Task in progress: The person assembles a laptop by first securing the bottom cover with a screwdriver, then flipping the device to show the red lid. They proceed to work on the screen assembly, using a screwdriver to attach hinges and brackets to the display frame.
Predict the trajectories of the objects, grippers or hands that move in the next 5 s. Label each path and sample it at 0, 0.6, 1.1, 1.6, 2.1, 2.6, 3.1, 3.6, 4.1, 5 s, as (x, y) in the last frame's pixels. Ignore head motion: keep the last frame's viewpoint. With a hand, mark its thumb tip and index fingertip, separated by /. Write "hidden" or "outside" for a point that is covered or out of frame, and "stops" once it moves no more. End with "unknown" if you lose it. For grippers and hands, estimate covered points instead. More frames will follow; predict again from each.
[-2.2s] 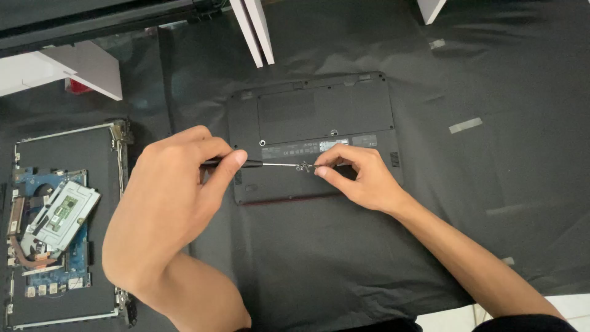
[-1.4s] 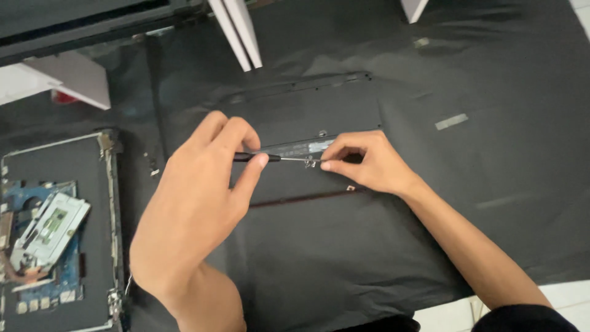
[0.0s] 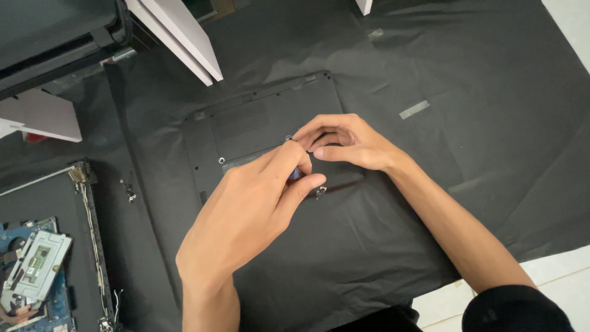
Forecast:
black screwdriver with blue cap: (296, 173) (311, 185) hidden hidden hidden hidden hidden (299, 183) hidden hidden
left hand: (317, 180)/(300, 171) (326, 187)/(313, 174) (334, 205)/(325, 193) (322, 193)/(315, 170) (319, 189)/(319, 165) (315, 188)/(323, 161) (315, 193)/(319, 162) (328, 188)/(316, 176) (308, 195)/(320, 160) (312, 198)/(324, 168)

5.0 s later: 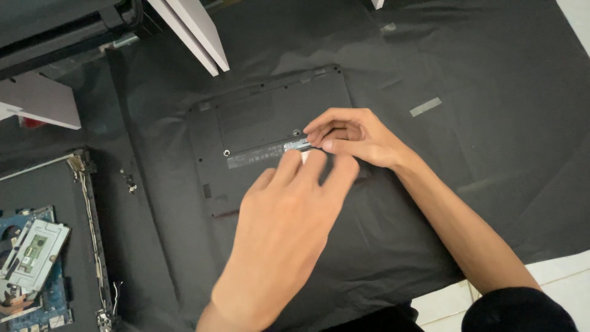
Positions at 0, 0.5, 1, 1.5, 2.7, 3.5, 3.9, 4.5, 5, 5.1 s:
black screwdriver with blue cap: hidden hidden hidden hidden (151, 150) (166, 165) stops
left hand: (321, 195)/(336, 165) (312, 205)/(326, 175) (296, 210)/(288, 207) (96, 173)/(94, 179) (179, 162)/(175, 180) (210, 136)/(185, 142) (206, 125)/(179, 138) (187, 144)/(167, 143) (157, 187)/(147, 160) (158, 186)/(144, 159)
right hand: (324, 147)/(308, 132) (326, 148)/(311, 133) (321, 143)/(306, 128) (319, 143)/(308, 133) (324, 118)/(321, 104) (335, 115)/(338, 77) (338, 113)/(345, 76) (330, 123)/(333, 90) (371, 127)/(373, 100) (370, 122)/(370, 105)

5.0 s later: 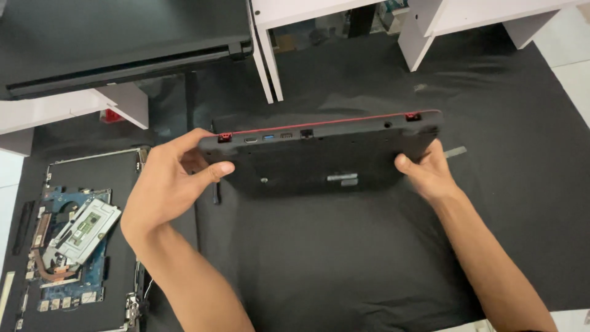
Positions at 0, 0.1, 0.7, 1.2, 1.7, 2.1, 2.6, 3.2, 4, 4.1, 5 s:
red Acer laptop with black underside: (321, 154) (322, 152) (324, 185) (328, 204) (326, 180) (342, 189) (393, 183) (443, 181) (478, 172) (480, 171) (489, 170)
left hand: (230, 169)/(224, 148) (231, 169)/(224, 146) (226, 223)/(228, 194) (259, 237)/(246, 215) (279, 171)/(262, 153) (302, 159)/(289, 152) (388, 123)/(379, 114) (451, 107)/(435, 100) (477, 100)/(460, 94) (478, 100)/(461, 94) (479, 96)/(468, 92)
right hand: (400, 158)/(403, 138) (399, 155)/(400, 142) (426, 131)/(374, 138) (401, 201)/(410, 162) (402, 228)/(399, 205) (410, 242)/(413, 222) (441, 253)/(441, 241) (495, 248)/(493, 239) (524, 244)/(535, 232) (526, 246)/(534, 234) (534, 248)/(537, 235)

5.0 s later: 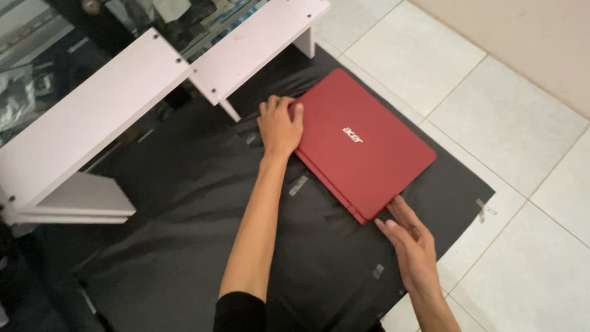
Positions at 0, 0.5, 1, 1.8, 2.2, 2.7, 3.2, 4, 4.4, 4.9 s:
red Acer laptop with black underside: (356, 145) (343, 124) stops
blue motherboard with silver touchpad: outside outside outside outside outside outside outside outside (115, 322) (216, 172)
left hand: (299, 105)/(292, 103) (244, 206)/(226, 183) outside/(165, 320) outside outside outside outside outside outside (183, 227)/(166, 223)
right hand: (392, 220)/(396, 199) (292, 263)/(285, 225) (204, 296)/(187, 269) outside/(4, 327) outside outside outside outside (107, 299)/(123, 262) (219, 161)/(238, 140)

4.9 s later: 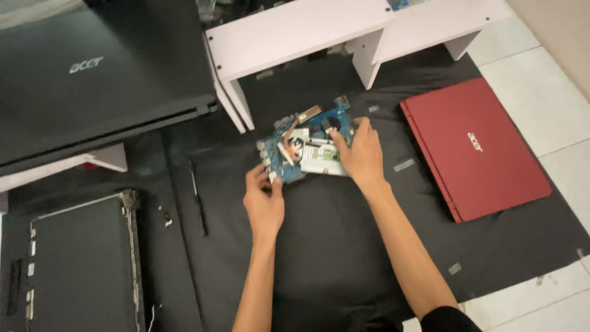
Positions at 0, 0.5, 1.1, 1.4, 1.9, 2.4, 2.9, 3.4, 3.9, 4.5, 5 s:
blue motherboard with silver touchpad: (309, 143) (309, 104) (309, 91) (315, 106) stops
laptop screen assembly with hinges: (85, 272) (85, 272) (85, 272) (85, 272) (95, 288) (105, 296) (107, 316) (267, 228) (302, 198) (304, 194) (302, 192)
left hand: (275, 177)/(262, 166) (275, 128)/(264, 115) (258, 170)/(257, 160) (121, 309)/(122, 310) outside outside outside (189, 303)/(178, 284) (240, 248)/(231, 230) (241, 252)/(238, 237) (236, 245)/(238, 232)
right hand: (332, 134)/(355, 123) (332, 94)/(352, 89) (314, 132)/(318, 105) (191, 208)/(191, 197) (114, 223)/(103, 187) (121, 214)/(116, 192) (157, 227)/(149, 209) (346, 215)/(345, 199) (378, 201)/(379, 184) (382, 203)/(381, 187) (379, 209)/(380, 192)

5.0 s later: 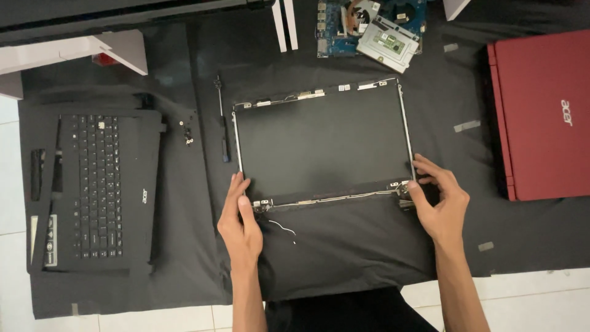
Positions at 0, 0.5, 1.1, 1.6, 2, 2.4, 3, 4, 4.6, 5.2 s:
black screwdriver with blue cap: (223, 120) (223, 120) (230, 128) (200, 173) (163, 191) (181, 188) (183, 203) (171, 214) (182, 220) (215, 219)
left hand: (242, 194)/(245, 179) (237, 191)/(244, 177) (230, 158)/(222, 156) (172, 194)/(171, 189) (140, 223)/(130, 217) (167, 215)/(156, 212) (168, 234)/(155, 232) (148, 247)/(137, 242) (144, 252)/(137, 248) (181, 239)/(173, 234)
right hand: (410, 181)/(417, 162) (410, 187)/(413, 168) (294, 216)/(282, 196) (269, 220)/(261, 209) (269, 222)/(262, 211) (266, 224)/(258, 212) (212, 172)/(201, 155) (196, 168)/(193, 163) (232, 170)/(229, 166) (274, 181)/(271, 175)

